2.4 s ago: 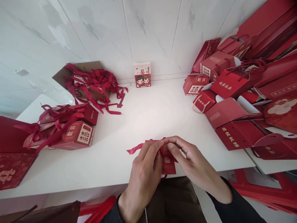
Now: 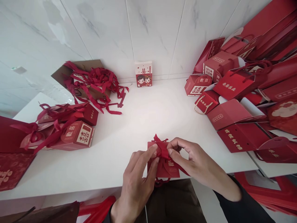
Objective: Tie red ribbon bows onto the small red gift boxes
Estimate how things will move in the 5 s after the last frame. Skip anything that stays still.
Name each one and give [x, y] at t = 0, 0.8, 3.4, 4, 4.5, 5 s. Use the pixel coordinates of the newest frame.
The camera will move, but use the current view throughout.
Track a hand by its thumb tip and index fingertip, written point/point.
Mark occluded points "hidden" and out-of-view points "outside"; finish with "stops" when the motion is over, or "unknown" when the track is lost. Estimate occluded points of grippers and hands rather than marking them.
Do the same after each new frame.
red gift box with gold characters on its flaps: [165, 163] [164, 161] hidden hidden [25, 170] [25, 170]
red satin ribbon: [162, 149] [161, 149] hidden hidden [9, 169] [9, 169]
red gift box with cord handles and plain flaps: [233, 85] [233, 85] [233, 85] [221, 85] [212, 85] [152, 159]
left hand: [153, 158]/[158, 147] [150, 163]/[154, 169] unknown
right hand: [167, 148]/[170, 157] [171, 144]/[172, 150] [189, 130]/[183, 131] unknown

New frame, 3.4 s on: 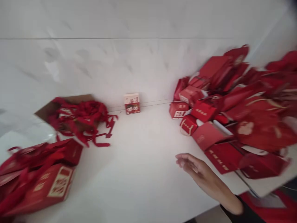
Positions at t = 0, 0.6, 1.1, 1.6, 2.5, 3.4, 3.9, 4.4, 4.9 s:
red gift box with cord handles and plain flaps: [204, 111] [196, 112] [191, 113] [149, 201] [149, 171] [149, 169] [154, 178] [151, 195] [152, 197]
red satin ribbon: [99, 144] [99, 144] [99, 144] [97, 146] [107, 187] [165, 209] [198, 222] outside [164, 192]

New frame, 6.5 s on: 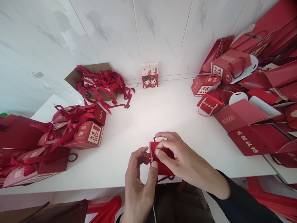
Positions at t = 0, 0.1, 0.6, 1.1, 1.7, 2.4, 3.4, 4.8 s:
red gift box with cord handles and plain flaps: [161, 160] [161, 160] [164, 158] [165, 158] [165, 158] [165, 158] [169, 166] [171, 164]
red satin ribbon: [152, 158] [151, 157] [143, 151] [164, 157] [164, 156] [164, 154] [162, 145] [167, 159]
left hand: [152, 159]/[148, 150] [149, 157]/[148, 151] [120, 149]/[120, 153] [139, 163]/[135, 159] [127, 148]/[131, 139] [154, 147]/[155, 145] [162, 142]/[169, 162] [150, 151]/[151, 158]
right hand: [157, 150]/[156, 158] [156, 150]/[156, 157] [166, 162]/[163, 139] [185, 162]/[182, 163] [188, 152]/[181, 145] [179, 147]/[181, 147] [176, 143]/[170, 142] [190, 160]/[198, 171]

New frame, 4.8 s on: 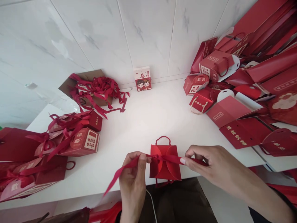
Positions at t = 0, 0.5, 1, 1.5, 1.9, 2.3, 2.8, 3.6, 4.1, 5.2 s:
red gift box with cord handles and plain flaps: [165, 163] [164, 162] [165, 159] [167, 157] [165, 163] [167, 159] [165, 155] [177, 164] [173, 162] [174, 166]
red satin ribbon: [161, 158] [161, 159] [163, 156] [164, 154] [153, 132] [163, 155] [163, 154] [171, 159] [170, 152] [168, 150]
left hand: [144, 152]/[146, 158] [137, 156]/[144, 156] [144, 157]/[150, 157] [140, 149]/[146, 146] [153, 122]/[158, 117] [138, 142]/[148, 140] [133, 150]/[136, 158] [143, 139]/[151, 134] [152, 113]/[162, 114] [166, 150]/[160, 136]
right hand: [182, 157]/[191, 167] [192, 146]/[191, 145] [174, 161]/[178, 142] [177, 146]/[175, 149] [157, 146]/[154, 143] [179, 142]/[177, 139] [177, 148]/[175, 147] [188, 131]/[191, 121] [187, 122]/[188, 112] [170, 156]/[167, 158]

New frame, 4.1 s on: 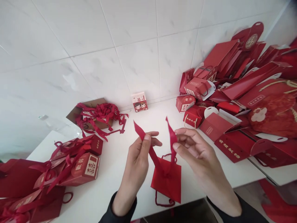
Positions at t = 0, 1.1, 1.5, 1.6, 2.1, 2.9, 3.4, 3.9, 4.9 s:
red gift box with cord handles and plain flaps: [167, 179] [172, 186] [178, 182] [178, 180] [179, 178] [178, 184] stops
red satin ribbon: [164, 170] [165, 169] [172, 167] [172, 167] [179, 170] [167, 165] [171, 166] [168, 167] [175, 173]
left hand: [147, 135]/[157, 135] [162, 169]/[158, 155] [174, 177]/[176, 178] [172, 175]/[174, 175] [174, 170]/[175, 170] [167, 164]/[170, 187] [166, 168]/[169, 172] [169, 176]/[171, 175] [167, 171]/[171, 179]
right hand: [175, 141]/[176, 133] [168, 175]/[166, 178] [177, 159]/[182, 177] [183, 156]/[190, 177] [185, 150]/[177, 157] [176, 167]/[168, 162] [179, 167]/[181, 171] [178, 172]/[168, 169] [187, 174]/[188, 181]

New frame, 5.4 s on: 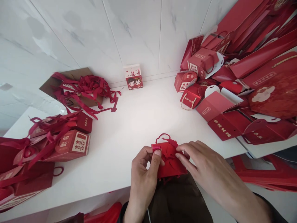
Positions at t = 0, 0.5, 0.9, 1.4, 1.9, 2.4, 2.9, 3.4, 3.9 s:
left hand: [160, 149]/[160, 159] [159, 148]/[164, 153] [165, 151]/[169, 163] [173, 156]/[176, 164] [167, 149]/[169, 166] [167, 148]/[173, 162] [164, 148]/[169, 153] [167, 150]/[167, 156] [167, 151]/[170, 153]
right hand: [182, 152]/[179, 155] [189, 159]/[186, 165] [186, 159]/[179, 169] [174, 154]/[162, 153] [173, 151]/[168, 150] [172, 149]/[168, 148] [171, 158]/[168, 158] [174, 155]/[169, 149] [173, 160]/[170, 162]

